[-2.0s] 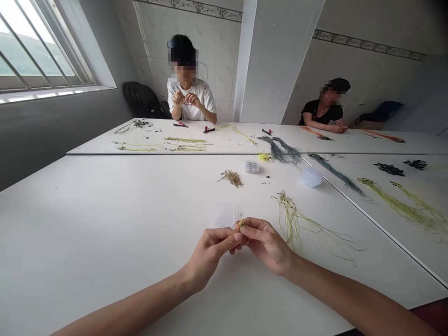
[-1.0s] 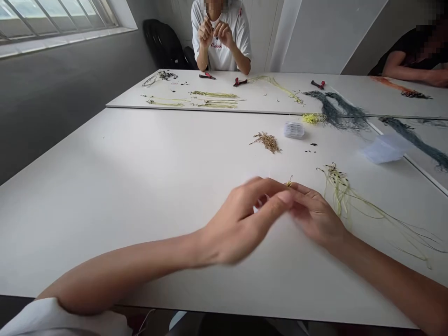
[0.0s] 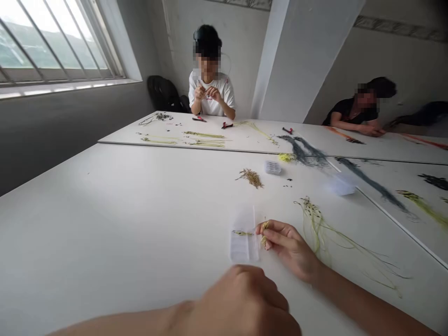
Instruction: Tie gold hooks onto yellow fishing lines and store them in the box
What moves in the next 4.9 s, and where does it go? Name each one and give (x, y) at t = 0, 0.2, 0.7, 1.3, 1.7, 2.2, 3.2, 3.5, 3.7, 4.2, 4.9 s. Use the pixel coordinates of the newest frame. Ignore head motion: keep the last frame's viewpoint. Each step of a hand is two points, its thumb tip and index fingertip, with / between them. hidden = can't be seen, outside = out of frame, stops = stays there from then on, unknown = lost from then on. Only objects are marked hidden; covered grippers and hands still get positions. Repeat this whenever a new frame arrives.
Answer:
coiled yellow fishing line with gold hook: (264, 231) (265, 237) (269, 256) (266, 240) (266, 237) (267, 256) (265, 260) (261, 242) (260, 243) (261, 245) (255, 239)
right hand: (265, 233)/(263, 237) (265, 247)/(263, 251) (266, 249)/(265, 254) (268, 243)/(265, 247) (269, 241)/(263, 241) (269, 254)/(276, 241) (269, 269)/(274, 248) (267, 251)/(262, 242) (269, 248)/(261, 250) (268, 250)/(262, 253) (260, 239)/(257, 244)

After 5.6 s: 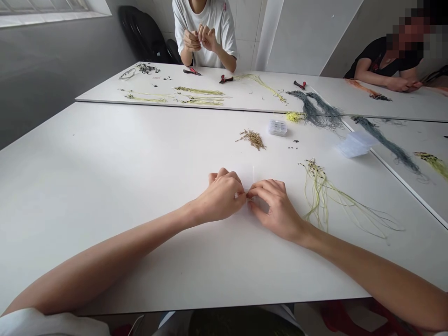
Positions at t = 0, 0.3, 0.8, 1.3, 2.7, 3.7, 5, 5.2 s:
coiled yellow fishing line with gold hook: (247, 196) (247, 196) (246, 198) (245, 197) (245, 200) (240, 204) (245, 205) (245, 206)
left hand: (244, 196)/(238, 209) (244, 195)/(237, 209) (244, 196)/(236, 209) (243, 198)/(236, 207) (242, 201)/(239, 201) (237, 198)/(235, 207) (237, 201)/(237, 213) (238, 202)/(237, 213)
right hand: (253, 201)/(248, 201) (253, 201)/(248, 201) (252, 200)/(247, 203) (251, 201)/(246, 204) (252, 205)/(248, 211) stops

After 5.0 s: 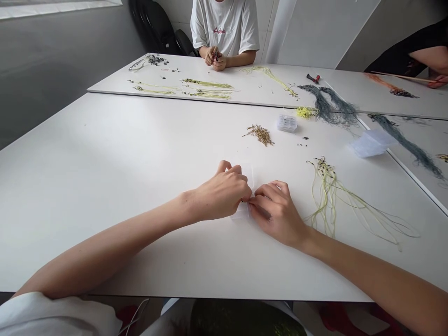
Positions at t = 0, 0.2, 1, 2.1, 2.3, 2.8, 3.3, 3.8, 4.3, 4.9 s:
coiled yellow fishing line with gold hook: (249, 201) (249, 201) (246, 200) (239, 201) stops
right hand: (255, 203)/(248, 206) (255, 204)/(248, 206) (251, 202)/(252, 206) (249, 209)/(239, 206) stops

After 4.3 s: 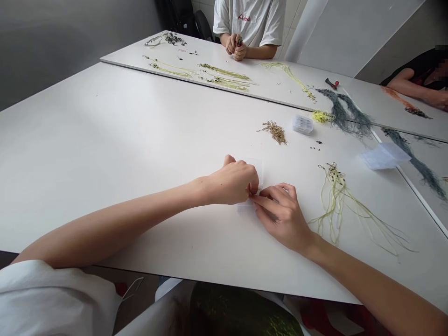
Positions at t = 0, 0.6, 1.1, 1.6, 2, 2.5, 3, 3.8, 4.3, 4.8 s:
open clear plastic compartment box: (249, 202) (249, 202) (249, 202) (249, 202) (249, 202) (249, 202) (249, 202) (249, 202) (249, 202) (252, 193)
left hand: (250, 191)/(252, 201) (250, 192)/(254, 201) (251, 192)/(254, 202) (282, 203)/(256, 197) (275, 212)/(250, 199) (260, 174)/(254, 176) (246, 198)/(256, 187) (247, 201)/(255, 196) (253, 190)/(253, 192) (254, 188)/(255, 192)
right hand: (260, 204)/(249, 200) (260, 204)/(249, 201) (260, 204)/(252, 202) (269, 204)/(263, 204) (276, 214)/(275, 221) (276, 201)/(272, 200) (266, 202)/(259, 195) (264, 202)/(259, 197) (267, 195)/(261, 190) (264, 190)/(259, 191)

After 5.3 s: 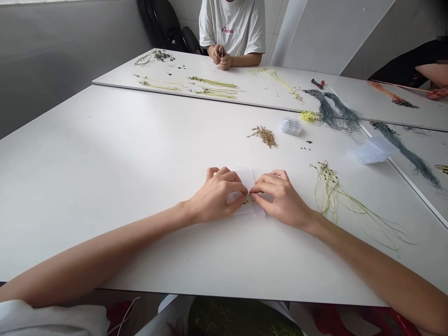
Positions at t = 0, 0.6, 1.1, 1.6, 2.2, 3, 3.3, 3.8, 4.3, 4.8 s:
left hand: (244, 197)/(249, 198) (246, 194)/(248, 197) (246, 194)/(249, 197) (247, 194)/(250, 197) (246, 194)/(248, 196) (238, 199)/(250, 197) (235, 204)/(247, 207) (242, 211)/(250, 208) (240, 207)/(249, 203) (239, 211)/(250, 206)
right hand: (256, 193)/(253, 198) (256, 195)/(253, 200) (255, 195)/(251, 199) (254, 195)/(252, 200) (260, 197)/(255, 199) (257, 200)/(250, 200) stops

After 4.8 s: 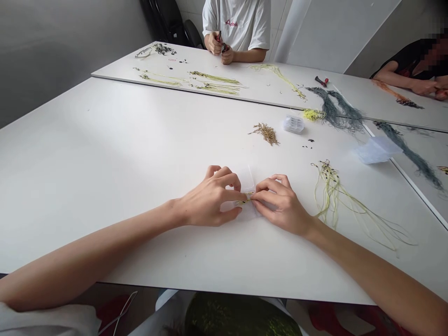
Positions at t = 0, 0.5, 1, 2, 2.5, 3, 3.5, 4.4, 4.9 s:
coiled yellow fishing line with gold hook: (246, 200) (249, 198) (248, 199) (244, 200) (245, 200) (245, 182) stops
loose yellow fishing line: hidden hidden hidden hidden hidden hidden hidden outside (272, 245)
left hand: (239, 208)/(250, 204) (243, 212)/(254, 204) (243, 213)/(253, 207) (234, 209)/(241, 199) (236, 212)/(246, 204) (236, 197)/(252, 198) (256, 278)/(276, 287) (260, 274)/(278, 284) (257, 211)/(261, 212)
right hand: (258, 199)/(252, 202) (258, 199)/(251, 201) (258, 202)/(251, 203) (260, 197)/(254, 196) (263, 194)/(256, 192) (303, 156)/(298, 155) (313, 163)/(316, 163) (377, 145)/(359, 146) (272, 202)/(272, 207)

